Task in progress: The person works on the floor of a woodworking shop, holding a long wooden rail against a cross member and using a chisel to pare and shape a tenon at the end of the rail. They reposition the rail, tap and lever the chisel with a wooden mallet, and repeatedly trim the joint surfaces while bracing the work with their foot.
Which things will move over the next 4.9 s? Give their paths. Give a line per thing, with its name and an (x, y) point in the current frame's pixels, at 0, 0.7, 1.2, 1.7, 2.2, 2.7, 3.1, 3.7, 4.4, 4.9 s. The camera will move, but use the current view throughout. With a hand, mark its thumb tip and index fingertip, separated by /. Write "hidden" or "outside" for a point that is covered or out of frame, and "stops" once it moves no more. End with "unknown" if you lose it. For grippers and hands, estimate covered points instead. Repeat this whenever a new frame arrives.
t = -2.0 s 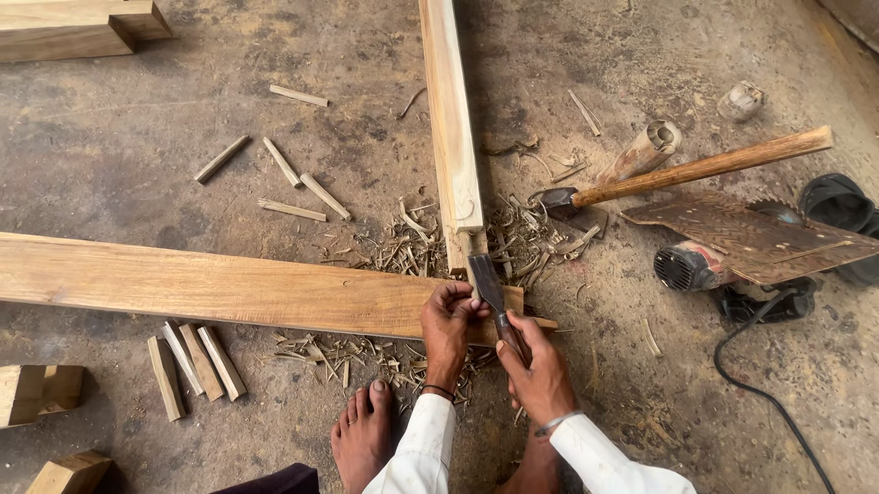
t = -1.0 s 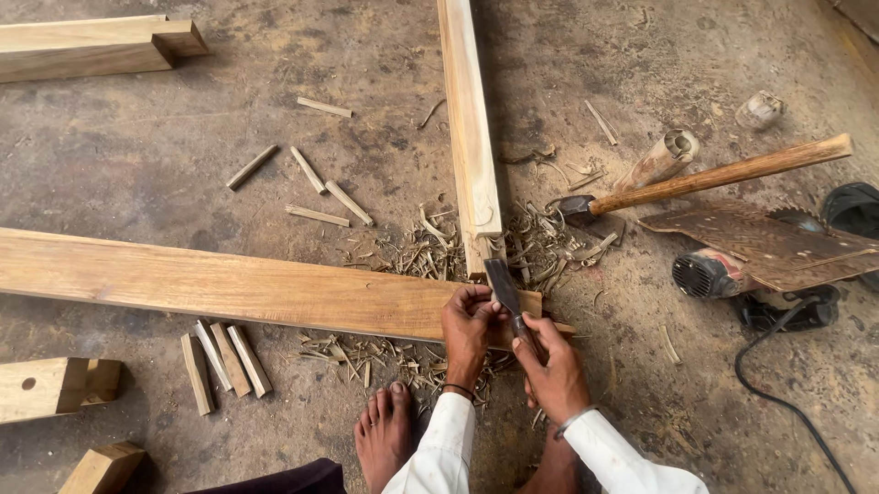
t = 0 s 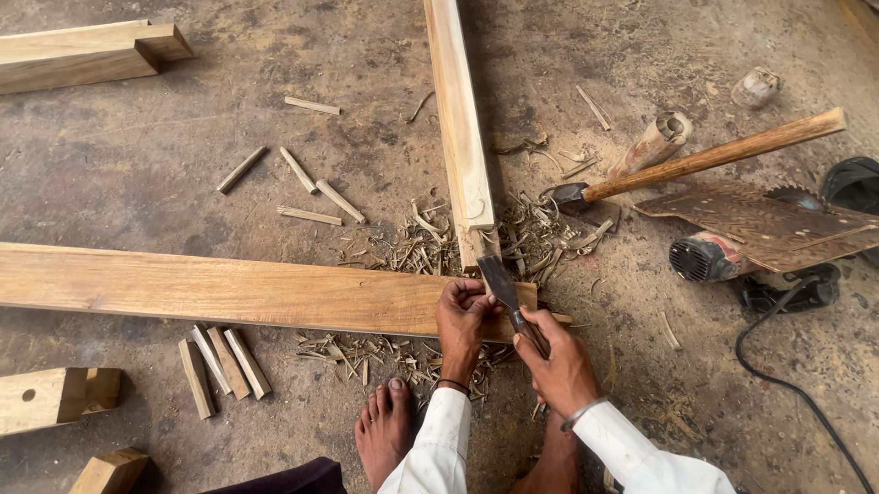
wood-handled chisel: (519, 320) (521, 292) (512, 319) (521, 308) (511, 317) (511, 319) (517, 309) (507, 294) (514, 325) (506, 292)
right hand: (515, 337)/(519, 308) (519, 301)/(522, 285) (510, 336)/(515, 309) (519, 324)/(525, 302) (512, 317)/(516, 299) (511, 339)/(516, 317) (516, 329)/(521, 307) (505, 307)/(511, 291) (512, 341)/(520, 313) (507, 306)/(514, 289)

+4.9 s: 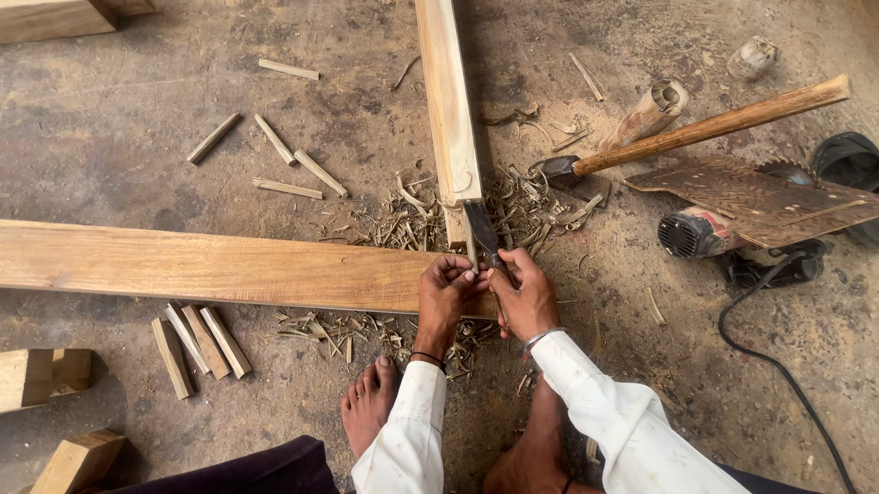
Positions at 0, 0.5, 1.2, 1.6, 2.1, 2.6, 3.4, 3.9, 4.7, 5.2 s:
wood-handled chisel: (494, 261) (514, 285) (501, 294) (501, 289) (509, 297) (504, 302) (500, 288) stops
right hand: (495, 274)/(502, 257) (514, 299)/(518, 279) (501, 307)/(508, 281) (497, 296)/(503, 276) (510, 313)/(515, 291) (505, 315)/(509, 292) (500, 290)/(502, 273) (501, 304)/(502, 288) (496, 285)/(498, 272) (500, 294)/(505, 277)

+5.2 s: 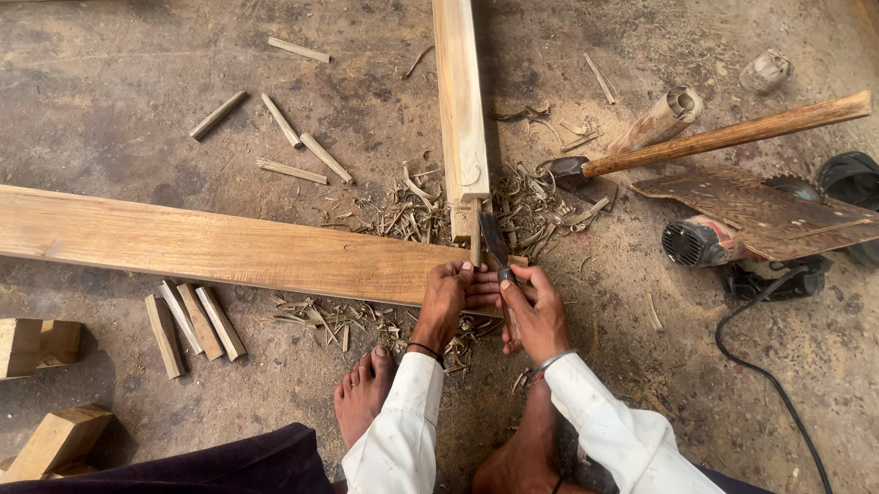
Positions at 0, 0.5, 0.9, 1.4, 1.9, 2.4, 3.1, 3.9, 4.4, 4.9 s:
wood-handled chisel: (505, 274) (510, 268) (518, 263) (555, 245) (520, 225) (507, 240) (529, 246) (505, 221) (483, 209) (478, 210)
small wooden peg: (475, 236) (475, 234) (474, 239) (487, 240) (492, 273) (392, 227) (444, 247) (448, 228) (446, 221) (444, 222)
left hand: (470, 255)/(488, 263) (468, 253)/(486, 262) (467, 259)/(485, 265) (481, 267)/(499, 276) (489, 276)/(504, 278) (384, 213)/(404, 203) (436, 218)/(412, 197) (449, 204)/(441, 185) stops
right hand: (506, 286)/(510, 269) (508, 278)/(512, 260) (523, 261)/(517, 256) (543, 257)/(538, 250) (502, 243)/(509, 223) (495, 253)/(494, 245) (565, 220)/(539, 228) (547, 169)/(527, 194) (510, 177)/(500, 194) (502, 188)/(494, 203)

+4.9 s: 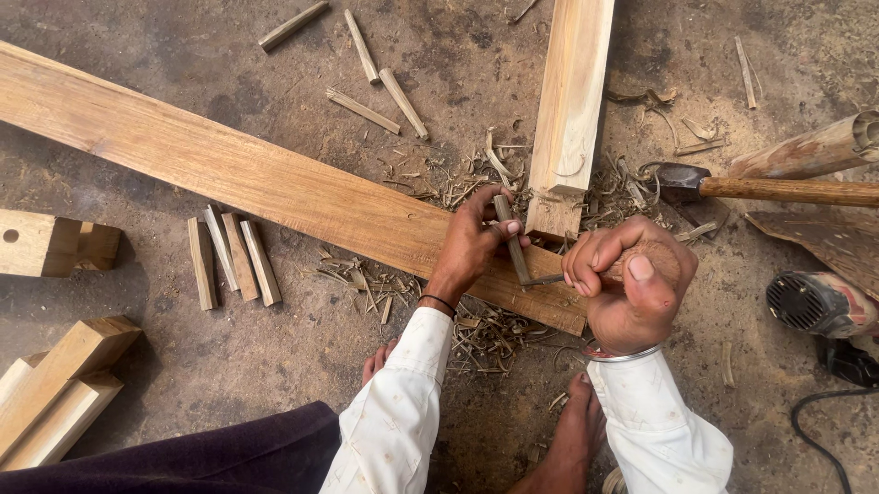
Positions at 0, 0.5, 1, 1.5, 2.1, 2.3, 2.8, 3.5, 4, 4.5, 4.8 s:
wood-handled chisel: (588, 274) (589, 273) (598, 284) (597, 281) (597, 294) (652, 325) (613, 314) (610, 285) (598, 285) (648, 313) (606, 300)
small wooden peg: (512, 240) (514, 238) (513, 243) (517, 238) (517, 241) (534, 240) (515, 253) (516, 242) (517, 238) (529, 232) (511, 248)
left hand: (518, 222)/(513, 193) (519, 220)/(514, 191) (513, 199)/(513, 191) (518, 198)/(517, 185) (517, 198)/(518, 185) (525, 207)/(527, 195) (504, 212)/(513, 200) (511, 209)/(518, 194) (519, 192)/(518, 177) (521, 198)/(520, 187) (517, 217)/(500, 196)
right hand: (636, 262)/(607, 267) (639, 267)/(609, 274) (722, 291)/(625, 288) (649, 284)/(603, 285) (644, 308)/(604, 299) (720, 328)/(652, 320) (694, 317)/(635, 312) (681, 297)/(629, 289) (683, 275)/(599, 271) (733, 323)/(637, 305) (680, 311)/(616, 301)

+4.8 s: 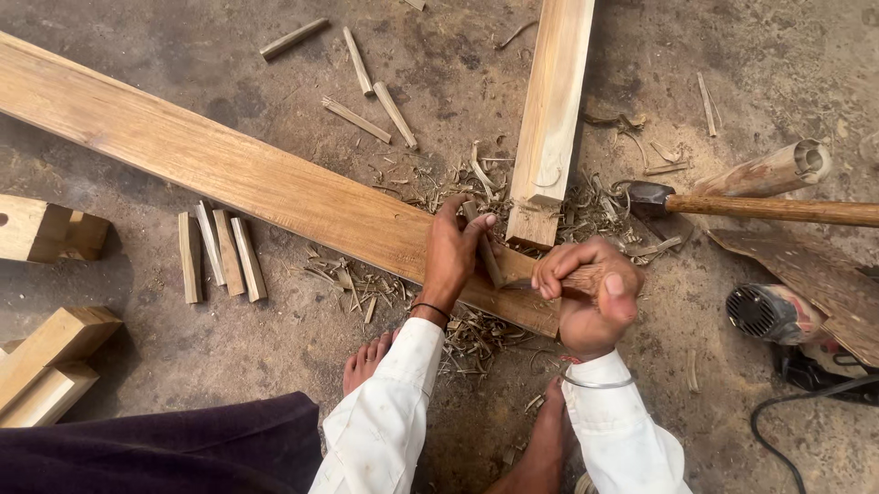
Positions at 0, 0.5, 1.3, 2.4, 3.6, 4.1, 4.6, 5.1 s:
wood-handled chisel: (560, 280) (560, 273) (538, 264) (543, 269) (547, 290) (536, 273) (528, 279) (525, 276)
left hand: (491, 217)/(476, 199) (508, 218)/(477, 200) (476, 192)/(478, 186) (496, 207)/(479, 198) (494, 226)/(466, 208) stops
right hand: (617, 285)/(570, 284) (623, 272)/(574, 271) (601, 251)/(544, 253) (610, 265)/(563, 267) (610, 277)/(568, 277) (600, 260)/(555, 265) (582, 275)/(544, 273) (581, 276)/(544, 275)

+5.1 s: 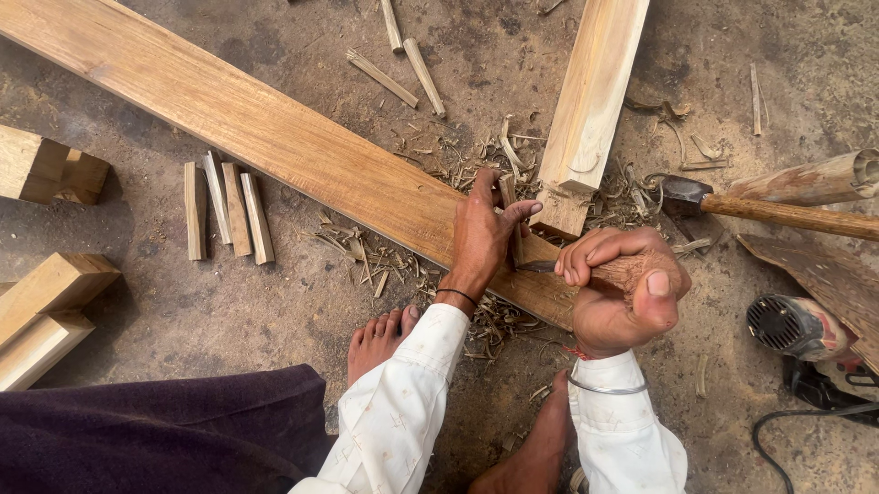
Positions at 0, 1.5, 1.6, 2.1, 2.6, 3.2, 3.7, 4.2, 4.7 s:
wood-handled chisel: (585, 269) (589, 292) (587, 304) (578, 306) (583, 306) (583, 296) (584, 293) (588, 289) (591, 281)
small wooden peg: (512, 221) (515, 224) (500, 225) (479, 200) (420, 93) (385, 53) stops
left hand: (536, 205)/(508, 182) (520, 195)/(504, 182) (504, 198)/(486, 196) (462, 164)/(464, 183) (410, 121)/(400, 111) (399, 343)/(403, 311) (397, 341)/(404, 309) (403, 343)/(409, 300) (413, 330)/(416, 290)
right hand: (657, 278)/(602, 269) (632, 297)/(573, 276) (644, 325)/(583, 296) (641, 328)/(586, 297) (647, 329)/(589, 298) (638, 314)/(585, 286) (642, 306)/(585, 283) (641, 299)/(585, 278) (633, 289)/(578, 271)

